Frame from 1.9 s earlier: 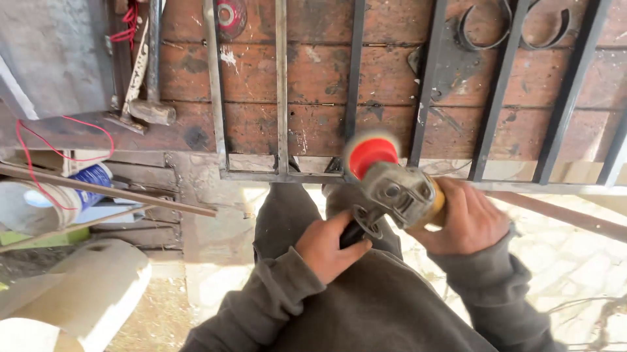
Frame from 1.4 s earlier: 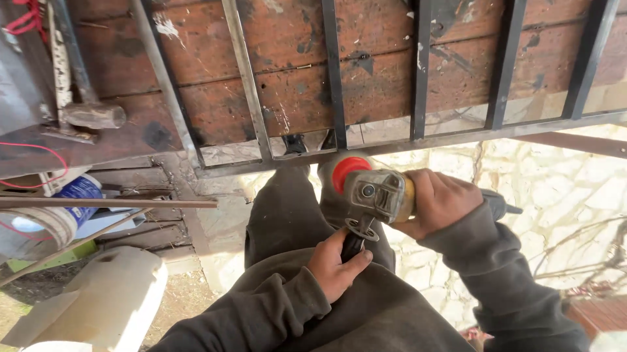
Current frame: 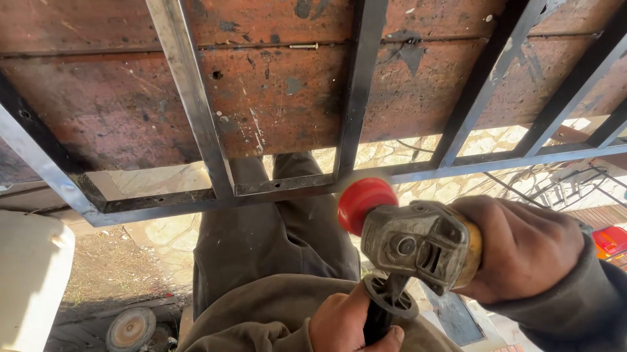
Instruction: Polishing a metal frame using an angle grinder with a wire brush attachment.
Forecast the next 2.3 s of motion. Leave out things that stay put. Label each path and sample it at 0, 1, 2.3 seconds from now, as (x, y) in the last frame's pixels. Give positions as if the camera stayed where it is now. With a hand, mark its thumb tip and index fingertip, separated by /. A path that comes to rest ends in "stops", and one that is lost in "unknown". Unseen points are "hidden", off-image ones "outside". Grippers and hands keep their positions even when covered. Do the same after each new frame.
angle grinder with red wire cup brush: (413, 244) (417, 237) (412, 226)
left hand: (394, 329)/(399, 279) (399, 327)/(405, 286) (413, 324)/(417, 276)
right hand: (434, 259)/(466, 209) (434, 253)/(461, 196) (442, 233)/(462, 174)

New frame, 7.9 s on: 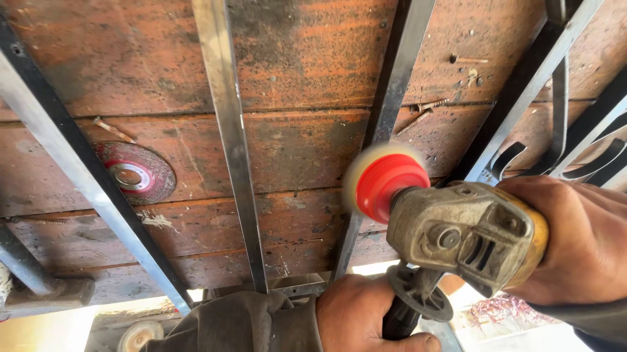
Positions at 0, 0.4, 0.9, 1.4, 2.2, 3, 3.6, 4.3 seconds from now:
angle grinder with red wire cup brush: (458, 235) (476, 204) (507, 164) (479, 175) (431, 262) (390, 305) (382, 321) (391, 317)
left hand: (430, 348)/(447, 285) (442, 343)/(447, 298) (457, 321)/(445, 279) (432, 321)/(423, 282) outside/(390, 333) outside/(380, 350) outside/(370, 344) outside/(373, 344)
right hand: (457, 255)/(501, 186) (469, 234)/(528, 159) (492, 205)/(580, 123) (467, 220)/(511, 143) (435, 272)/(476, 237) (397, 323)/(416, 304) (395, 330)/(413, 311) (397, 320)/(425, 307)

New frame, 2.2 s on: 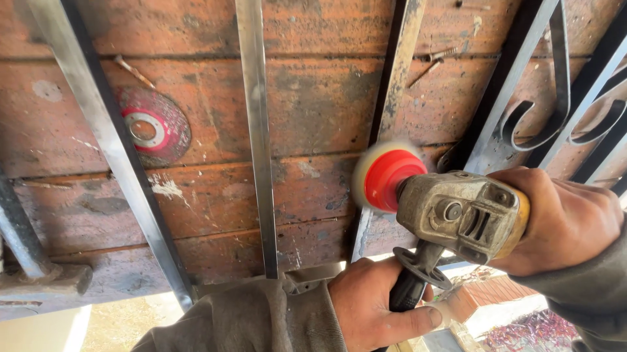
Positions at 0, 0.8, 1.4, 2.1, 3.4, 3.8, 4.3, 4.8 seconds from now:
angle grinder with red wire cup brush: (457, 213) (413, 287) (405, 310) (414, 304) (399, 320) (401, 315) (404, 316) (402, 322)
left hand: (435, 324)/(420, 299) outside/(406, 343) outside/(393, 341) outside/(397, 339) outside outside outside outside
right hand: (461, 228)/(500, 179) (423, 306)/(442, 279) (420, 317)/(439, 291) (421, 307)/(450, 286) (410, 328)/(422, 304) (409, 331)/(427, 300) (409, 332)/(423, 305) (409, 339)/(432, 302)

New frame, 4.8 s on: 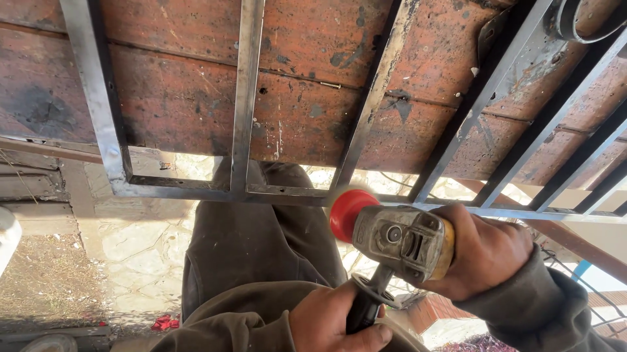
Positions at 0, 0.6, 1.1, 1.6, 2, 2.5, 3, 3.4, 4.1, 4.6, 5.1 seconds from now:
angle grinder with red wire cup brush: (398, 239) (388, 251) (385, 255) (376, 246) (407, 225) (430, 198) (452, 160) (446, 156) (465, 135) (445, 149) (436, 160)
left hand: (381, 330)/(378, 304) (332, 321)/(327, 297) (315, 309)/(311, 281) (296, 297)/(289, 266) (327, 279)/(321, 251) (350, 258)/(335, 226) (359, 217)/(340, 194) (357, 207)/(336, 183) (360, 182)/(342, 159) (344, 187)/(330, 156) (346, 198)/(327, 169)
right hand: (403, 263)/(440, 214) (370, 287)/(419, 253) (361, 293)/(419, 266) (349, 285)/(413, 260) (386, 267)/(450, 238) (401, 238)/(473, 209) (410, 221)/(488, 185) (412, 209)/(496, 176) (414, 194)/(504, 169) (404, 198)/(490, 171) (400, 204)/(482, 177)

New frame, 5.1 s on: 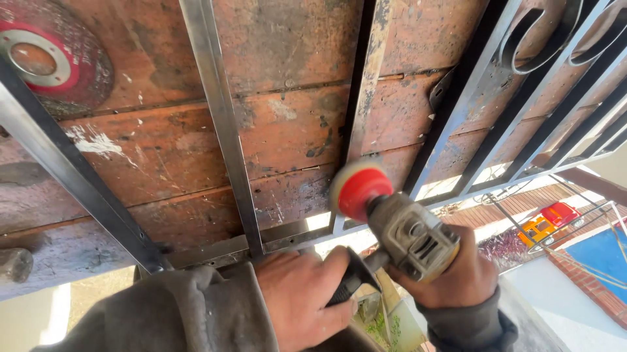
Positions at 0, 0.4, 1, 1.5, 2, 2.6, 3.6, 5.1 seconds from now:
angle grinder with red wire cup brush: (411, 235) (408, 230) (414, 225) (417, 222) (421, 214) (434, 205) (455, 173) (489, 133)
left hand: (351, 302)/(331, 269) (372, 304)/(360, 259) (415, 298)/(398, 242) (421, 297)/(409, 251) (419, 302)/(412, 256) (431, 290)/(419, 251) (433, 274)/(427, 238) (456, 257)/(446, 237)
right hand: (391, 257)/(450, 230) (412, 230)/(459, 193) (443, 212)/(464, 176) (443, 208)/(469, 169) (441, 218)/(477, 170) (457, 199)/(481, 153) (463, 178)/(492, 126) (484, 160)/(530, 93)

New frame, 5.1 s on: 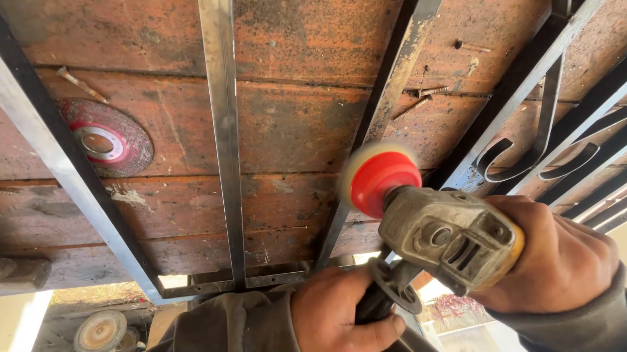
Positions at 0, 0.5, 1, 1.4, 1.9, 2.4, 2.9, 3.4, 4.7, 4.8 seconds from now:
angle grinder with red wire cup brush: (445, 237) (432, 246) (449, 227) (458, 227) (450, 233) (458, 219) (459, 197) (485, 182) (516, 148) (491, 177)
left hand: (398, 338)/(398, 314) (401, 326)/(414, 284) (399, 316)/(422, 269) (410, 313)/(416, 276) (409, 326)/(411, 286) (421, 302)/(402, 244) (425, 294)/(396, 233) (445, 282)/(408, 226) (445, 278)/(404, 229) (445, 277)/(407, 217)
right hand: (437, 259)/(479, 215) (440, 252)/(476, 208) (452, 233)/(507, 181) (458, 230)/(522, 185) (453, 241)/(500, 192) (470, 218)/(517, 169) (463, 217)/(509, 171) (483, 197)/(559, 131) (493, 194)/(573, 129) (498, 198)/(577, 128)

